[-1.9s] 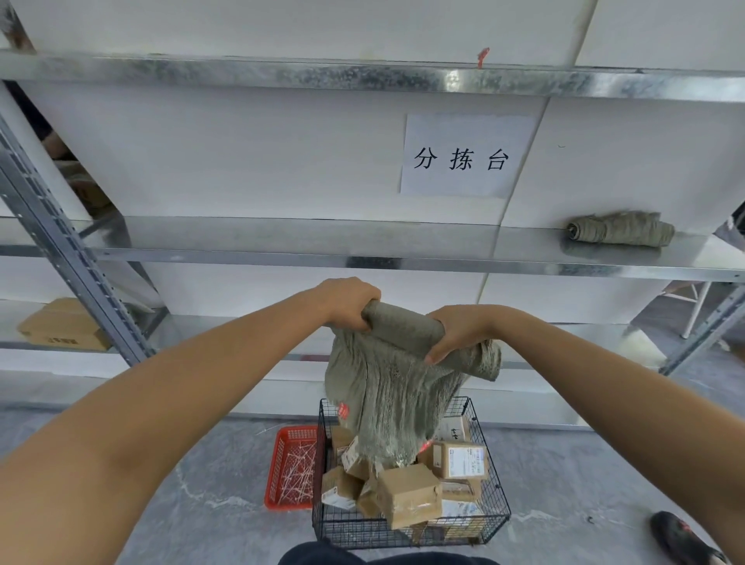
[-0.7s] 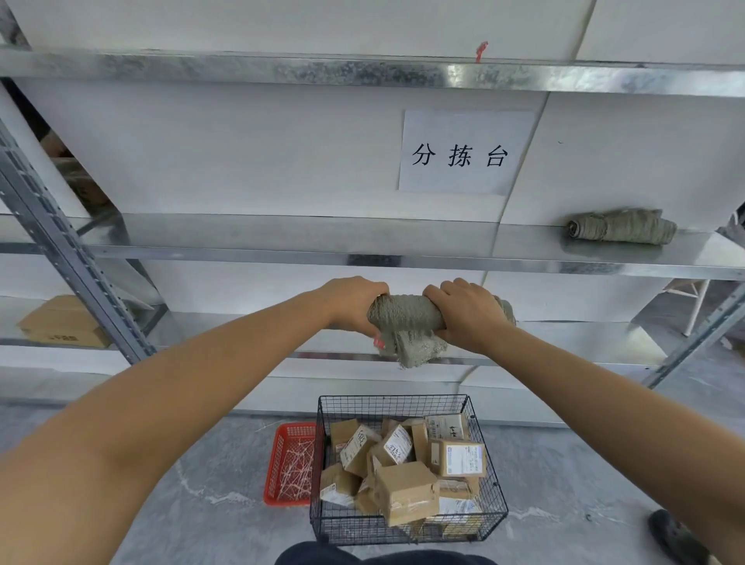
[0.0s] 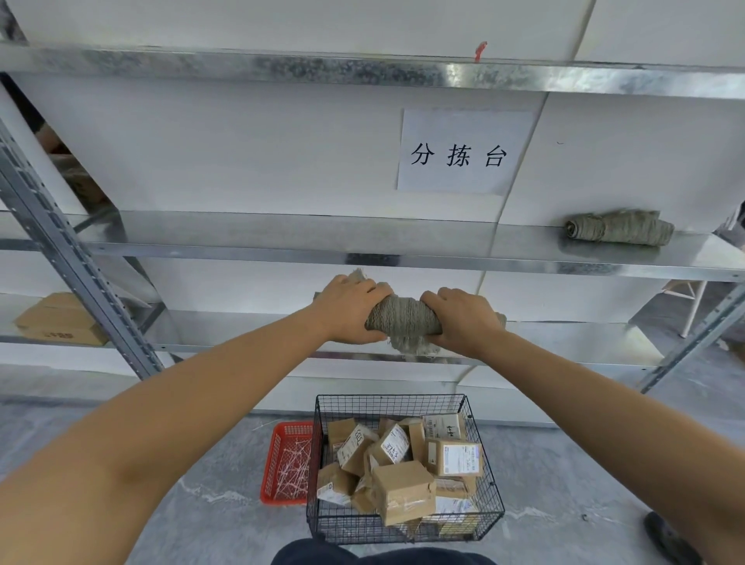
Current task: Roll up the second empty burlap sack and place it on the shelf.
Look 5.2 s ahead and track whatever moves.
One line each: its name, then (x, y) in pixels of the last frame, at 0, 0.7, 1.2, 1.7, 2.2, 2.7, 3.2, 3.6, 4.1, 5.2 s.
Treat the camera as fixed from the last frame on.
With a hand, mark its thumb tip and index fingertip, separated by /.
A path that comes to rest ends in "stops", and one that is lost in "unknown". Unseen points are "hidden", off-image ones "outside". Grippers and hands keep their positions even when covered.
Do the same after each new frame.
grey-green burlap sack with red tag: (405, 318) (398, 313) (399, 317) (394, 308) (394, 308) (408, 307) (444, 275) (482, 273) (611, 256) (625, 247)
left hand: (388, 331)/(393, 287) (374, 331)/(377, 284) (366, 317)/(365, 296) (367, 338)/(381, 276) (367, 316)/(384, 273) (363, 329)/(382, 280) (401, 278)/(410, 250) (443, 273)/(452, 249) (572, 260)/(577, 238) (596, 247)/(596, 229)
right hand: (423, 326)/(423, 298) (422, 332)/(421, 302) (419, 358)/(415, 284) (433, 326)/(428, 296) (436, 342)/(429, 289) (455, 333)/(445, 296) (492, 299)/(489, 266) (531, 319)/(527, 286) (659, 272)/(651, 251) (665, 259)/(656, 241)

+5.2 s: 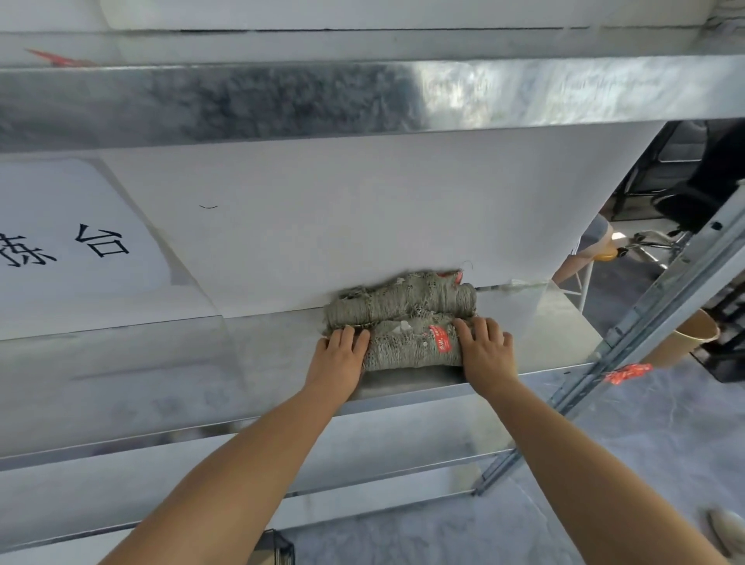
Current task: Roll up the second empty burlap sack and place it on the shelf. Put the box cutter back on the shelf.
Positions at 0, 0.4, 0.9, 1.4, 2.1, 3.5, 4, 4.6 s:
left hand: (360, 356)/(364, 320) (371, 367)/(366, 321) (332, 396)/(324, 348) outside/(111, 501) outside unknown
right hand: (470, 356)/(461, 322) (447, 368)/(455, 310) (391, 398)/(407, 331) outside/(234, 485) outside unknown

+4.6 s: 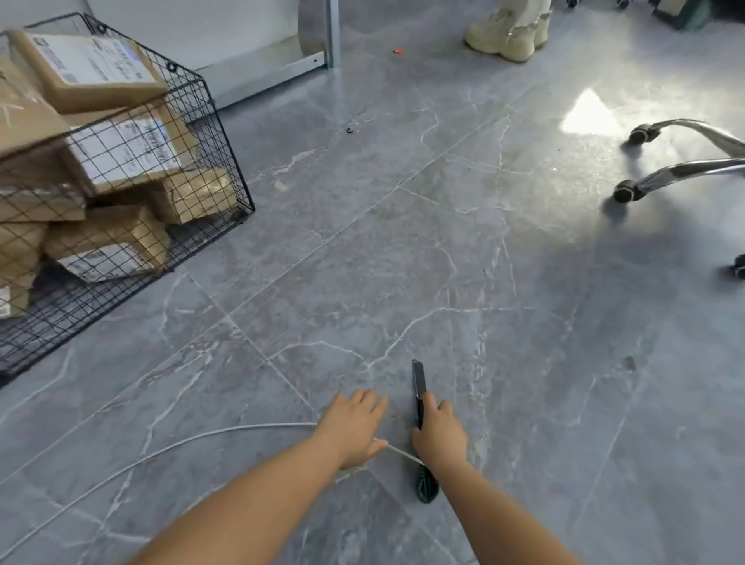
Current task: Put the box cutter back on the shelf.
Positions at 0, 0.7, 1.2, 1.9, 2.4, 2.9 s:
left hand: (386, 433)/(386, 385) outside unknown
right hand: (419, 422)/(423, 399) (318, 83)/(289, 41) unknown

